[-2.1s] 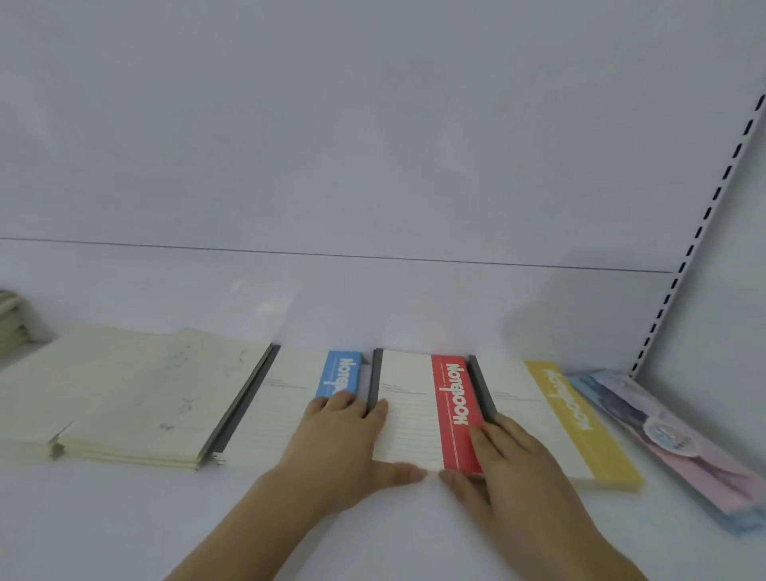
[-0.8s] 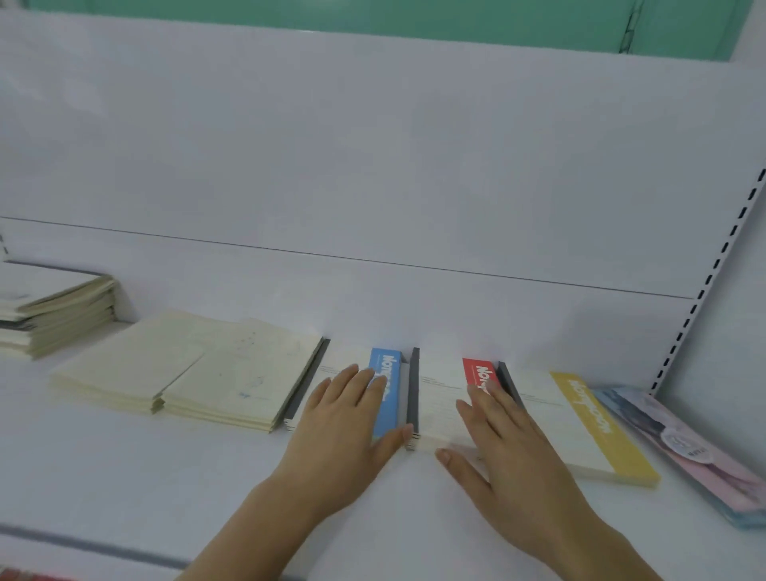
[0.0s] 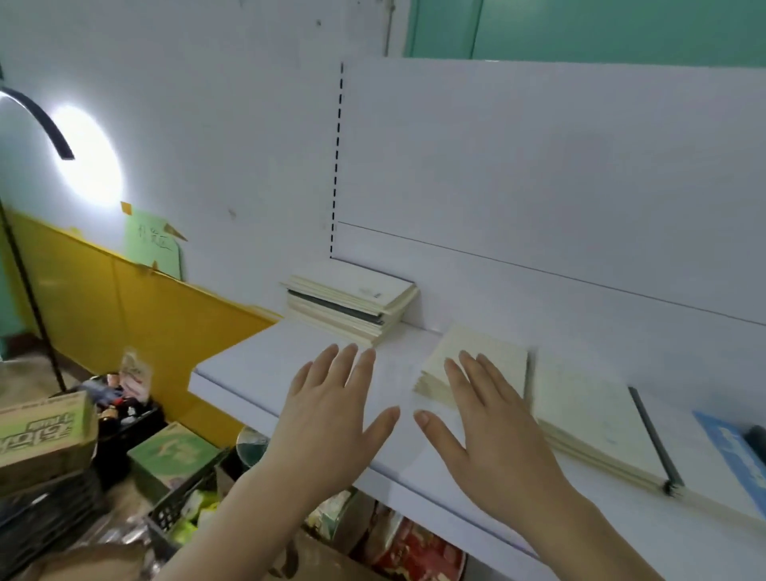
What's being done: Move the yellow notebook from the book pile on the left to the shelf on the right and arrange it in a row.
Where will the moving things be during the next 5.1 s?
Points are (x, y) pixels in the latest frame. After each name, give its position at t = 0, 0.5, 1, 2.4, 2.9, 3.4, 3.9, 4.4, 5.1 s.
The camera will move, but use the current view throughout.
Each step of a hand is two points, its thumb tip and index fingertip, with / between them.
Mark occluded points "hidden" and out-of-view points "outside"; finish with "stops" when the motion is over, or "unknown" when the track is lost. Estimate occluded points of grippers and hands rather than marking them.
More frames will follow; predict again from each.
yellow-striped notebook: (353, 281) (353, 281) (370, 264) (332, 258) (395, 300) (615, 410) outside hidden hidden
yellow-striped notebook: hidden hidden (316, 262) (326, 213) (331, 260) (588, 386) outside outside outside
left hand: (399, 397)/(370, 331) (322, 311)/(313, 282) (300, 269)/(300, 243) (265, 258)/(272, 238) (319, 287)/(332, 271) (521, 392)/(550, 383) outside outside outside
right hand: (426, 409)/(452, 349) (352, 295)/(377, 272) (368, 255)/(373, 270) (387, 239)/(372, 251) (396, 313)/(381, 309) (652, 490)/(728, 459) outside outside outside

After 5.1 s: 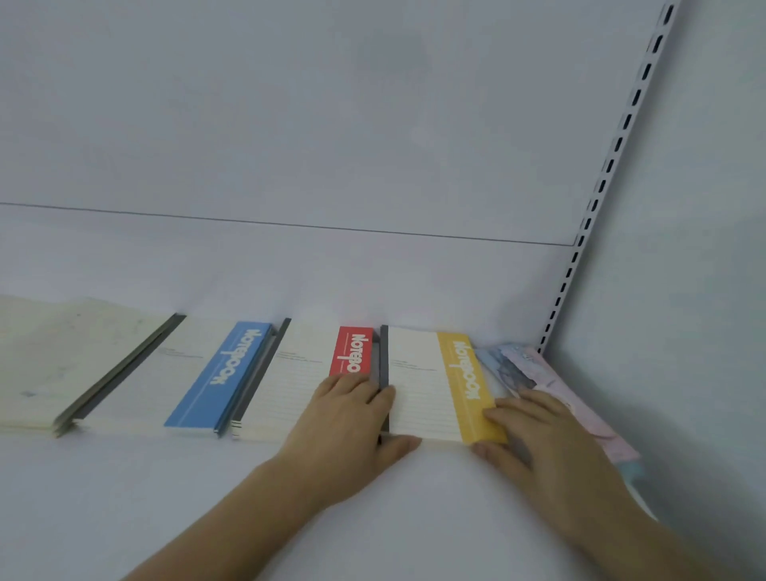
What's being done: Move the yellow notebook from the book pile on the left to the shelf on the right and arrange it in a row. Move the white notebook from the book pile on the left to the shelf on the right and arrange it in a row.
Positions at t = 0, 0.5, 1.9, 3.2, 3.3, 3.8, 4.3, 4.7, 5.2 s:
yellow-striped notebook: (438, 386) (439, 385) (388, 373) stops
left hand: (419, 436)/(393, 392) (421, 435)/(392, 393) outside outside outside outside outside outside outside
right hand: (478, 446)/(485, 430) (467, 439)/(476, 405) outside outside outside outside outside outside outside

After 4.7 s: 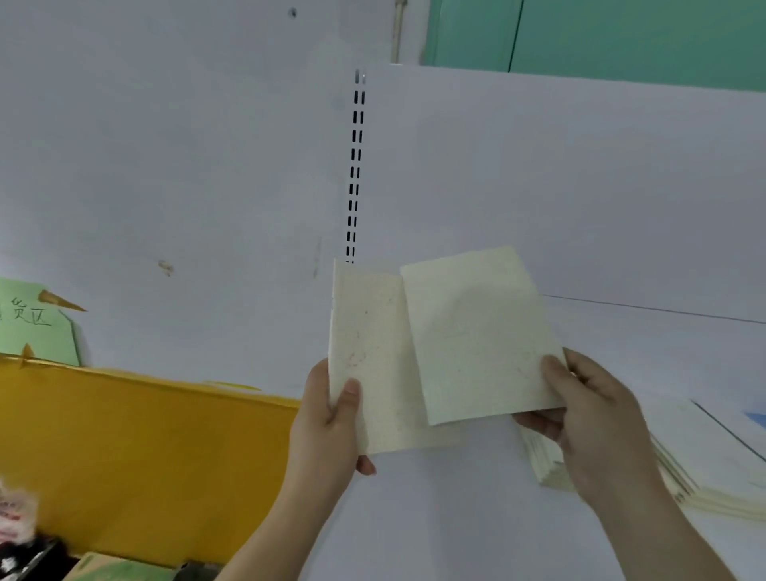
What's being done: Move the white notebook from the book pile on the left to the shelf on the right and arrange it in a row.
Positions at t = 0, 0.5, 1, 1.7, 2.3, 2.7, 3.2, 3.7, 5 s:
white patterned notebook: (381, 357) (522, 398) hidden hidden hidden hidden hidden hidden hidden
white patterned notebook: (482, 337) (529, 401) (619, 405) (599, 424) stops
white patterned notebook: hidden (386, 358) (386, 358) (386, 358) (386, 358) (386, 358) (393, 356) (367, 349) (482, 367)
white patterned notebook: hidden hidden hidden hidden hidden hidden hidden (427, 359) (494, 366)
left hand: (351, 379)/(351, 357) (483, 409)/(495, 397) (579, 401)/(549, 370) (630, 478)/(555, 397) (628, 461)/(555, 390) (466, 400)/(445, 383) (387, 393)/(379, 363) (339, 369)/(330, 336) (469, 376)/(467, 342)
right hand: (547, 359)/(533, 349) (606, 453)/(577, 424) (688, 447)/(694, 403) (652, 477)/(636, 426) (654, 463)/(631, 414) (517, 411)/(509, 363) (448, 377)/(453, 388) (445, 385)/(443, 355) (533, 436)/(546, 385)

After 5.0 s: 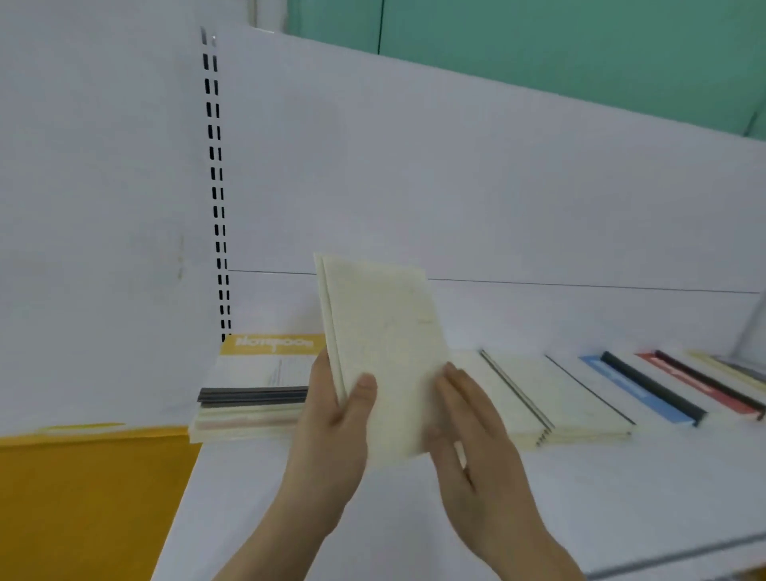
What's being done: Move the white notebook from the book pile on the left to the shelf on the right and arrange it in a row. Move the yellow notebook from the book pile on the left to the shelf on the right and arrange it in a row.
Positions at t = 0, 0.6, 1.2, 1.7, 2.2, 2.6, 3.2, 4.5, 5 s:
white patterned notebook: (389, 357) (588, 369) (554, 391) (552, 387) (548, 386) (554, 386) stops
yellow-striped notebook: (266, 363) (266, 363) (266, 363) (266, 363) (266, 363) (266, 363) (266, 363) (281, 336) (260, 359)
left hand: (366, 372)/(360, 337) (576, 370)/(544, 328) (558, 380)/(527, 383) (593, 423)/(533, 381) (584, 425)/(529, 376) (593, 415)/(532, 358) (474, 412)/(416, 387) (296, 359)/(281, 346) (188, 370)/(193, 341)
right hand: (430, 421)/(437, 368) (642, 405)/(648, 364) (613, 400)/(600, 370) (627, 421)/(591, 381) (638, 421)/(588, 381) (633, 417)/(600, 374) (554, 446)/(510, 384) (344, 374)/(342, 387) (326, 382)/(334, 349)

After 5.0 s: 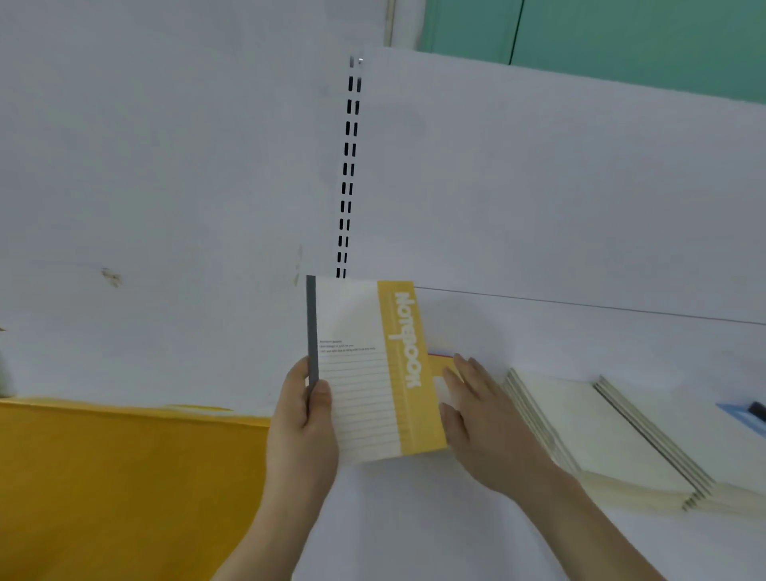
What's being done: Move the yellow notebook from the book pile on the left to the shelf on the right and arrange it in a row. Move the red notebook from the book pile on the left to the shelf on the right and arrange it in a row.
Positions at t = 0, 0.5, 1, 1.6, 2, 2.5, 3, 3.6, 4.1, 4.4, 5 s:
yellow-striped notebook: (372, 369) (346, 362) (424, 371) (755, 491) outside hidden hidden hidden hidden hidden hidden
yellow-striped notebook: (440, 377) (456, 339) (452, 371) outside outside outside outside outside outside outside outside
left hand: (321, 377)/(329, 350) (298, 373)/(304, 341) (418, 404)/(421, 360) (715, 504)/(727, 445) outside outside outside outside outside outside outside
right hand: (445, 403)/(444, 367) (504, 356)/(509, 389) (433, 458)/(426, 404) outside outside outside outside outside outside outside outside

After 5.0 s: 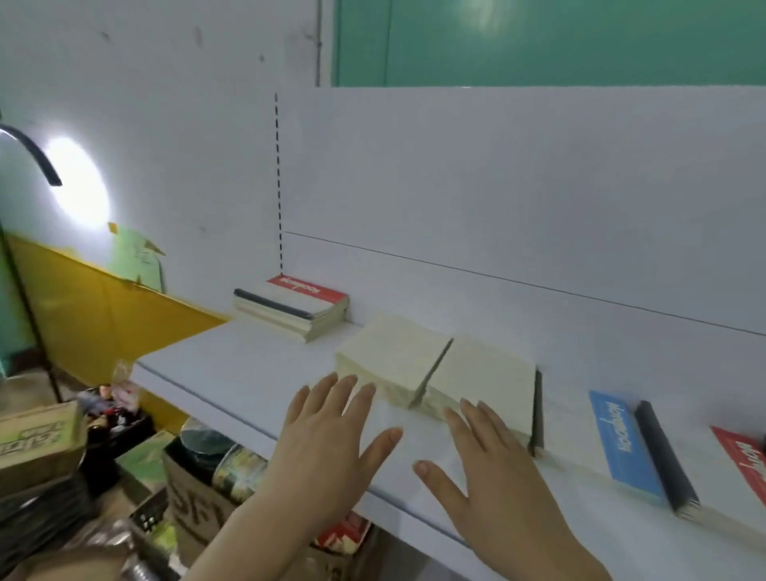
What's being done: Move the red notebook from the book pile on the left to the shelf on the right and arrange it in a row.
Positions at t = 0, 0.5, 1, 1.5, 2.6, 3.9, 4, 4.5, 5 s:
red-striped notebook: (293, 296) (293, 296) (293, 296) (289, 286) (274, 293) (407, 370) (452, 403) hidden hidden
red-striped notebook: hidden hidden hidden (242, 269) (249, 245) (345, 339) (392, 375) (751, 552) (764, 485)
left hand: (401, 420)/(375, 371) (261, 330)/(250, 303) (253, 301)/(257, 286) (226, 265)/(245, 254) (201, 266)/(202, 243) (327, 331)/(337, 292) (368, 358)/(383, 319) outside/(697, 452) (760, 553)/(709, 444)
right hand: (423, 454)/(445, 391) (286, 327)/(312, 298) (289, 308)/(303, 307) (235, 285)/(251, 289) (251, 262)/(261, 271) (297, 407)/(374, 363) (339, 453)/(446, 414) outside outside

